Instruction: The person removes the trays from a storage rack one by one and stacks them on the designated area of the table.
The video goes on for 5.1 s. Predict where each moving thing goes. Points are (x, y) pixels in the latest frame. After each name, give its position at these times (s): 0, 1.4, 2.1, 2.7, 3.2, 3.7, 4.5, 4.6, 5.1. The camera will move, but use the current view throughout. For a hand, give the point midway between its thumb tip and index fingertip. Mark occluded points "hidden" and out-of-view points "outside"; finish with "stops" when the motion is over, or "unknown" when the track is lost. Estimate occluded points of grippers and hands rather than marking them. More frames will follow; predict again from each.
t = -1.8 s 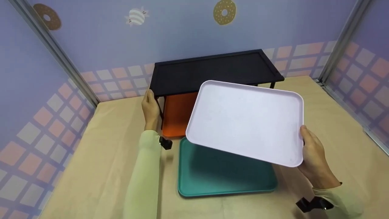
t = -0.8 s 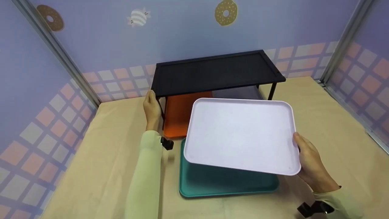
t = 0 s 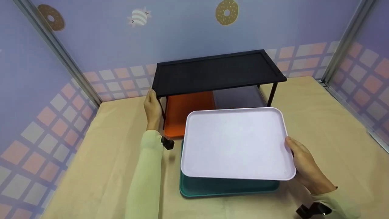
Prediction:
pale lilac tray: (237, 144) (232, 154) (231, 158) (230, 160) (230, 160) stops
right hand: (279, 134) (272, 139) (271, 142) (271, 144) (269, 145) (268, 150) (267, 153) stops

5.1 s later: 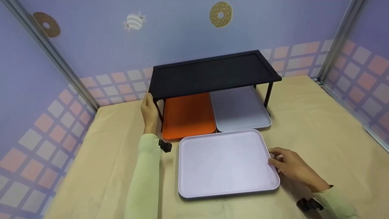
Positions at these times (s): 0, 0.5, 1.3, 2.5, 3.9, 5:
pale blue tray: (237, 105) (237, 105) (237, 105) (237, 99) (245, 105) (260, 113)
right hand: (264, 155) (265, 147) (258, 123) (259, 99) (280, 102) (298, 110)

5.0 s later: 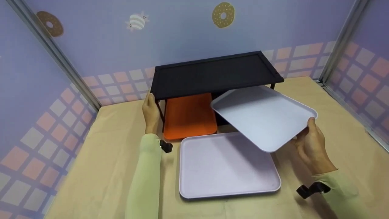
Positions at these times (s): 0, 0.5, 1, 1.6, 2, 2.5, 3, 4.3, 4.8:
pale blue tray: (263, 114) (266, 116) (266, 117) (263, 119) (260, 122) (256, 125) (253, 129) (247, 137) (245, 141)
right hand: (301, 112) (305, 113) (305, 113) (304, 115) (302, 116) (297, 118) (293, 120) (287, 123) (285, 124)

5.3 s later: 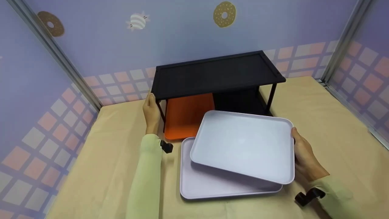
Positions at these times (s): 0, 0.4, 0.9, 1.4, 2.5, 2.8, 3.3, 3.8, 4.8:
pale blue tray: (244, 145) (244, 149) (242, 152) (241, 157) (238, 159) (237, 159) (234, 162) (232, 162) (229, 163)
right hand: (285, 127) (282, 129) (279, 131) (277, 131) (272, 133) (271, 135) (268, 138) (267, 140) (265, 144)

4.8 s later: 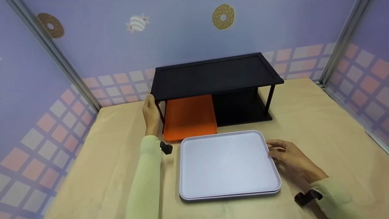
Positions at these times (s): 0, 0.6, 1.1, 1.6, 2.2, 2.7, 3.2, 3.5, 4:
orange tray: (189, 114) (189, 114) (189, 114) (189, 114) (189, 113) (189, 110) (188, 108) (189, 108) (197, 107)
right hand: (264, 145) (264, 144) (247, 126) (218, 119) (213, 118) (206, 118) (199, 113) (202, 110) (218, 106)

